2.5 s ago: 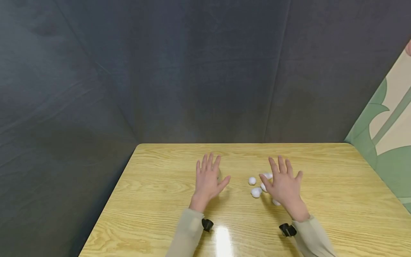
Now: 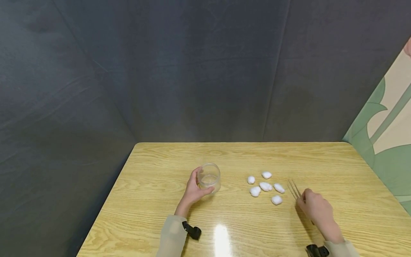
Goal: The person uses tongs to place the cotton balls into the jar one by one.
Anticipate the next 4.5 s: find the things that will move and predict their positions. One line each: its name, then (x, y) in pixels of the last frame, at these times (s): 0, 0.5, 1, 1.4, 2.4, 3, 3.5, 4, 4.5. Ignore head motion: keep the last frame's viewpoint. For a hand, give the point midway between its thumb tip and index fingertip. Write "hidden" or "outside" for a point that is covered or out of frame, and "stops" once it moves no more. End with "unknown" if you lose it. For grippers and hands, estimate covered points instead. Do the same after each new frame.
metal tongs: (299, 195) (294, 200) (292, 201) (290, 201) (294, 199) (293, 193) (288, 186) (282, 183) (275, 180)
white cotton ball: (279, 188) (279, 188) (279, 188) (278, 188) (281, 185) (280, 178) (274, 171) (268, 167) (261, 165)
right hand: (307, 202) (302, 205) (300, 206) (298, 208) (300, 204) (300, 197) (295, 191) (289, 187) (281, 185)

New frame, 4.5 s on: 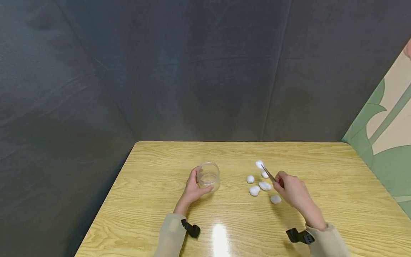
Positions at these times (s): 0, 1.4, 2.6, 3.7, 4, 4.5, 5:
metal tongs: (274, 180) (247, 175) (226, 182) (232, 181) (237, 181) (246, 180) (255, 180)
white cotton ball: (260, 164) (234, 161) (212, 171) (214, 182) stops
right hand: (280, 184) (254, 179) (233, 185) (238, 185) (244, 184) (253, 184) (262, 184)

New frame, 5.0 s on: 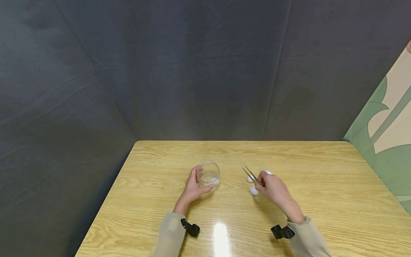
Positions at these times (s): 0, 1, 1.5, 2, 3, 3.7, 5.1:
metal tongs: (256, 180) (270, 184) (276, 184) (277, 184) (278, 185) (279, 181) (266, 176)
white cotton ball: (268, 173) (268, 173) (268, 173) (268, 173) (267, 173) (267, 169) (254, 162)
right hand: (263, 184) (276, 189) (282, 189) (284, 188) (282, 188) (284, 185) (271, 179)

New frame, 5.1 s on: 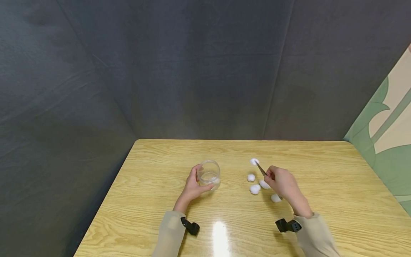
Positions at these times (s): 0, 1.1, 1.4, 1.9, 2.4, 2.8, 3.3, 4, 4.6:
metal tongs: (266, 176) (249, 174) (244, 174) (236, 175) (230, 178) (228, 180) (228, 180) (234, 179) (242, 179)
white cotton ball: (254, 161) (237, 159) (231, 159) (222, 162) (216, 166) (214, 169) (213, 173) stops
right hand: (272, 179) (254, 176) (249, 176) (242, 178) (236, 181) (234, 182) (234, 183) (240, 182) (248, 184)

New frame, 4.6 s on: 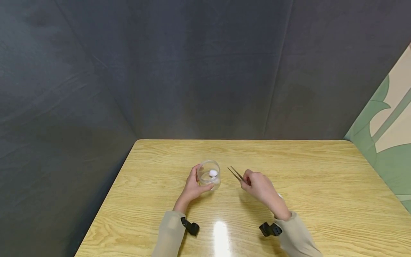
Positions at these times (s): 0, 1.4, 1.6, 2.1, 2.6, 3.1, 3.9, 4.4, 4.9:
metal tongs: (241, 179) (260, 180) (262, 181) (270, 184) (275, 189) (277, 194) (276, 196) (277, 193) (276, 189)
oblong white cotton ball: (266, 184) (266, 184) (266, 184) (266, 184) (266, 184) (266, 184) (265, 183) (266, 180) (265, 175)
right hand: (247, 184) (267, 184) (269, 185) (277, 189) (283, 196) (284, 200) (281, 200) (282, 198) (282, 194)

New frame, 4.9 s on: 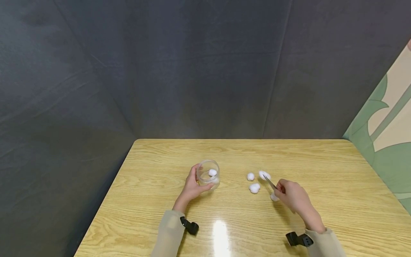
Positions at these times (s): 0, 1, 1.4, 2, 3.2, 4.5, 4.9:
metal tongs: (275, 188) (267, 181) (263, 179) (254, 178) (234, 180) (224, 182) (226, 181)
oblong white cotton ball: (265, 175) (256, 167) (252, 166) (243, 165) (221, 167) (203, 178) (203, 178)
right hand: (281, 193) (274, 185) (269, 183) (261, 181) (241, 183) (230, 186) (233, 185)

